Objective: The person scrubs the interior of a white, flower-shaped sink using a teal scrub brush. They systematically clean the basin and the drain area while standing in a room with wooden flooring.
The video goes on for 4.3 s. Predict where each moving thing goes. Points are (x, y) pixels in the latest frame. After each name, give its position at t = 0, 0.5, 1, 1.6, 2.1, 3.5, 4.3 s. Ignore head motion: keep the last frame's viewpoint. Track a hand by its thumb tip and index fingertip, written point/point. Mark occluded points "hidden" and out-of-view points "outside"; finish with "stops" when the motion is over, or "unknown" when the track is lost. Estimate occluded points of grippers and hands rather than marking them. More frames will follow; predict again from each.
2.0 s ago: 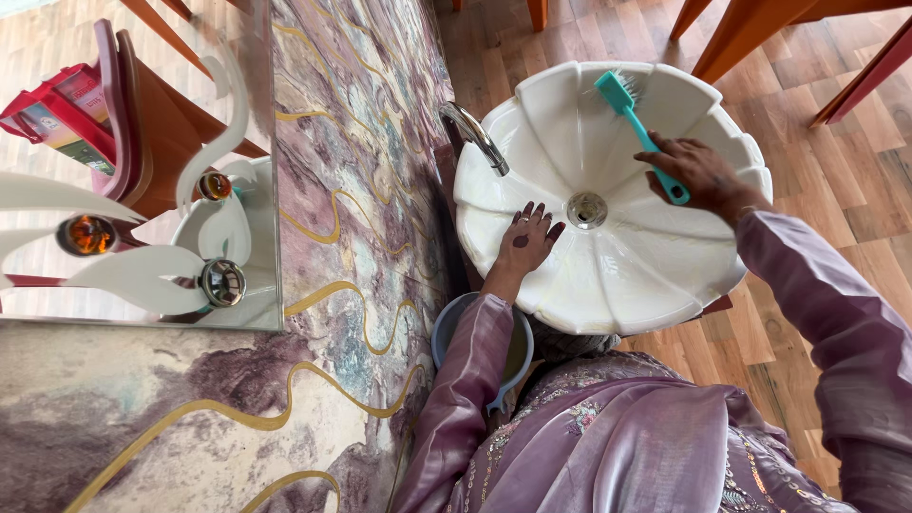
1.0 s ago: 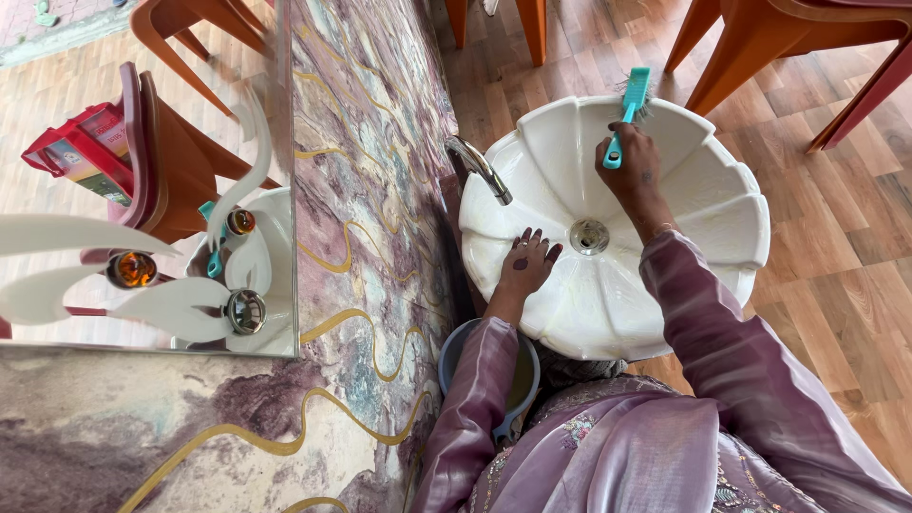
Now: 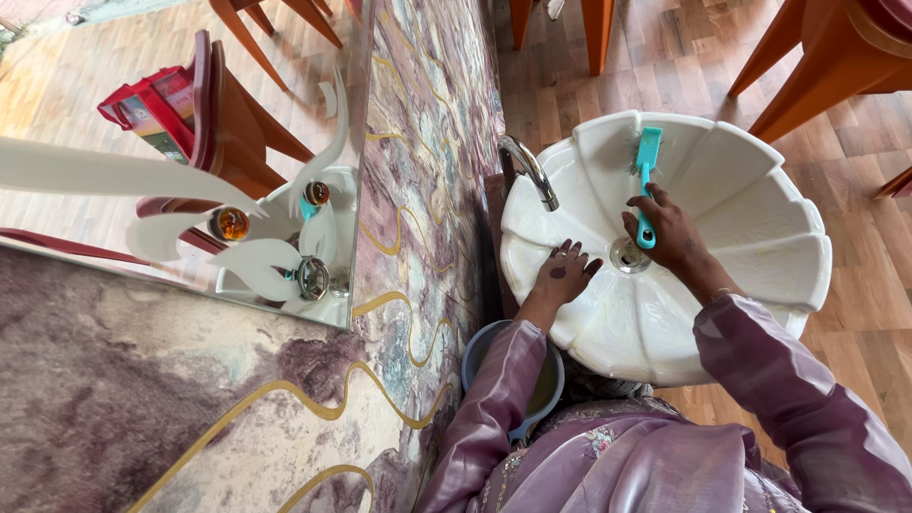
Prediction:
teal scrub brush: (646, 185) (638, 143) (598, 170) (596, 169) (577, 202) (644, 249) (625, 235)
right hand: (624, 216)/(628, 205) (640, 166)/(638, 148) (600, 201)/(590, 181) (597, 200)/(588, 184) (591, 225)/(579, 209) (664, 279)/(649, 264) (635, 263)/(628, 249)

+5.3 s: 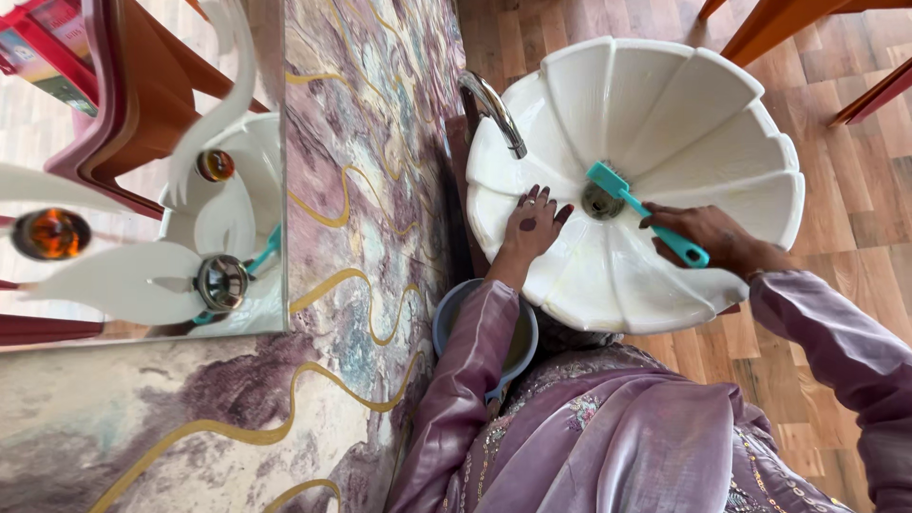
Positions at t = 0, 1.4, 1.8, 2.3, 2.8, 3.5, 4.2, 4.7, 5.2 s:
teal scrub brush: (644, 212) (710, 199) (703, 250) (618, 260) (618, 241) (669, 245) (760, 234) (753, 230) (731, 172)
left hand: (567, 211)/(551, 204) (570, 210)/(554, 201) (570, 207)/(555, 199) (568, 207)/(553, 199) (568, 206)/(553, 198) (591, 222)/(578, 207) (652, 255)/(625, 243) (662, 257)/(634, 243) (644, 253)/(614, 247)
right hand: (660, 244)/(648, 227) (686, 233)/(694, 219) (681, 276)/(691, 270) (609, 278)/(612, 269) (611, 256)/(613, 256) (654, 264)/(666, 259) (777, 247)/(750, 239) (773, 251)/(751, 241) (752, 196)/(730, 185)

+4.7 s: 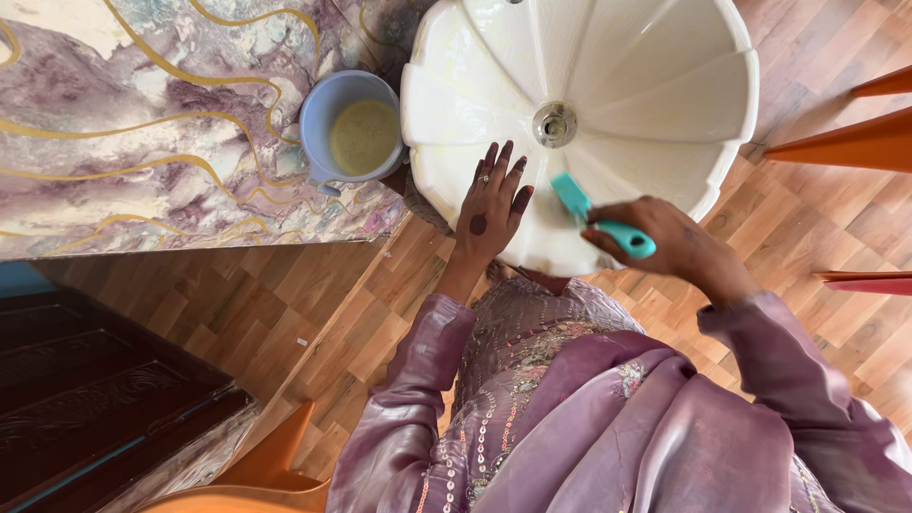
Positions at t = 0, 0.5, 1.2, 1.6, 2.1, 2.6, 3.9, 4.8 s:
teal scrub brush: (598, 221) (633, 162) (643, 153) (614, 121) (553, 76) (553, 64) (560, 82) (545, 55)
left hand: (529, 189)/(522, 161) (520, 175)/(505, 150) (593, 200)/(575, 185) (604, 191)/(581, 175) (572, 169)/(542, 159) (554, 152)/(526, 154) (548, 150)/(520, 154) (547, 147)/(519, 155)
right hand: (591, 245)/(592, 230) (623, 193)/(626, 175) (670, 179)/(649, 163) (648, 149)/(625, 131) (567, 103)/(537, 76) (592, 93)/(554, 75) (600, 109)/(563, 91) (561, 77)/(532, 67)

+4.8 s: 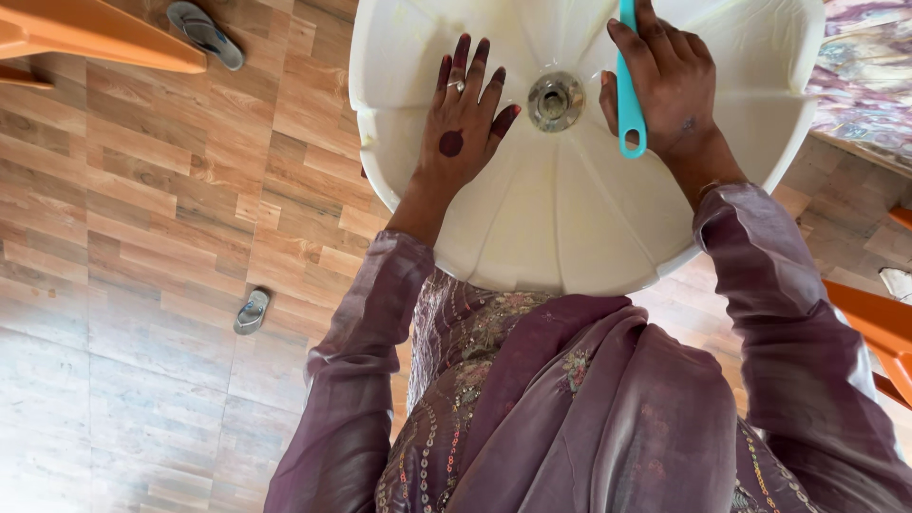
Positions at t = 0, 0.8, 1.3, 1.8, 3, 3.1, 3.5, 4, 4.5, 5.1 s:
teal scrub brush: (628, 57) (536, 58) outside outside (496, 15) (467, 54) (471, 102) (419, 179) (473, 186) (461, 230)
left hand: (516, 106)/(499, 70) (495, 86)/(481, 45) (498, 89)/(477, 30) (496, 92)/(478, 28) (385, 174)/(362, 130) (363, 189)/(348, 135) (327, 181)/(318, 120) (352, 143)/(377, 44) (375, 109)/(416, 18) (443, 294)/(498, 189)
right hand: (603, 91)/(611, 42) (535, 128)/(536, 87) (605, 52)/outside (569, 27)/outside (519, 75)/(497, 30) (486, 103)/(469, 64) (488, 160)/(474, 126) (411, 240)/(417, 203) (430, 223)/(463, 198) (451, 275)/(468, 249)

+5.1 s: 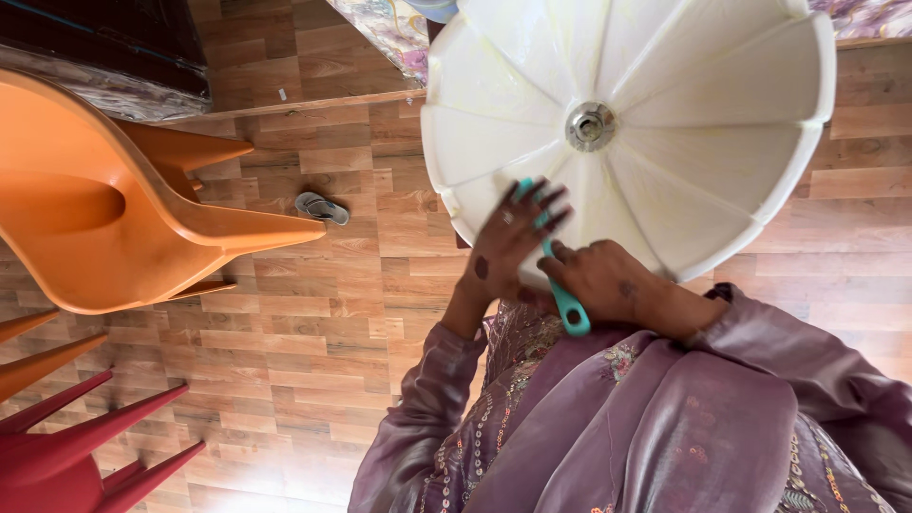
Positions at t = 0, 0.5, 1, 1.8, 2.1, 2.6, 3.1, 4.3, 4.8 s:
teal scrub brush: (550, 256) (598, 195) (616, 192) (692, 137) (673, 130) (633, 119) (592, 82) (561, 27) (617, 24)
left hand: (549, 295)/(562, 203) (639, 264)/(635, 213) (668, 246)/(646, 202) (766, 208)/(739, 152) (749, 196)/(728, 135) (680, 199)/(663, 134) (527, 161)/(518, 120) (530, 165)/(539, 140) (526, 157)/(532, 131)
right hand: (555, 297)/(562, 270) (602, 268)/(603, 258) (615, 253)/(627, 252) (689, 203)/(697, 195) (690, 193)/(677, 167) (632, 101)/(617, 110) (578, 64)/(582, 72) outside/(553, 26) (603, 9)/(610, 36)

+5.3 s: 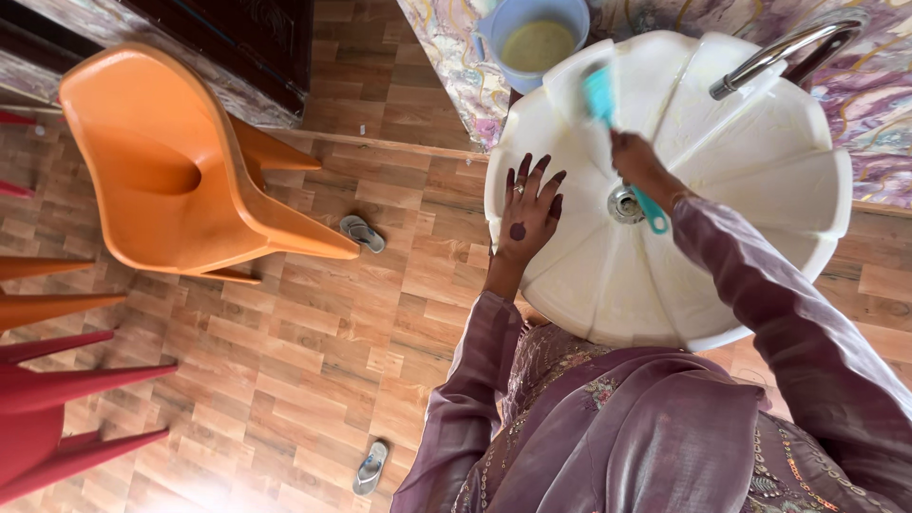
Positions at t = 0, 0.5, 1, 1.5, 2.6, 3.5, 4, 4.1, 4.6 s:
teal scrub brush: (621, 148) (587, 171) (607, 185) (609, 166) (665, 191) (772, 160) (729, 135) (669, 185) (824, 114)
left hand: (557, 199)/(563, 174) (545, 217)/(540, 190) (546, 209)/(540, 187) (547, 217)/(545, 195) (549, 212)/(549, 188) (550, 226)/(555, 205) (542, 214)/(540, 194) (540, 215)/(540, 196) (602, 266)/(592, 238)
right hand: (602, 143)/(612, 160) (572, 168)/(582, 174) (598, 179)/(615, 194) (598, 177)/(614, 177) (648, 181)/(659, 199) (730, 160)/(739, 184) (716, 139)/(731, 147) (698, 166)/(705, 180) (759, 92)/(772, 98)

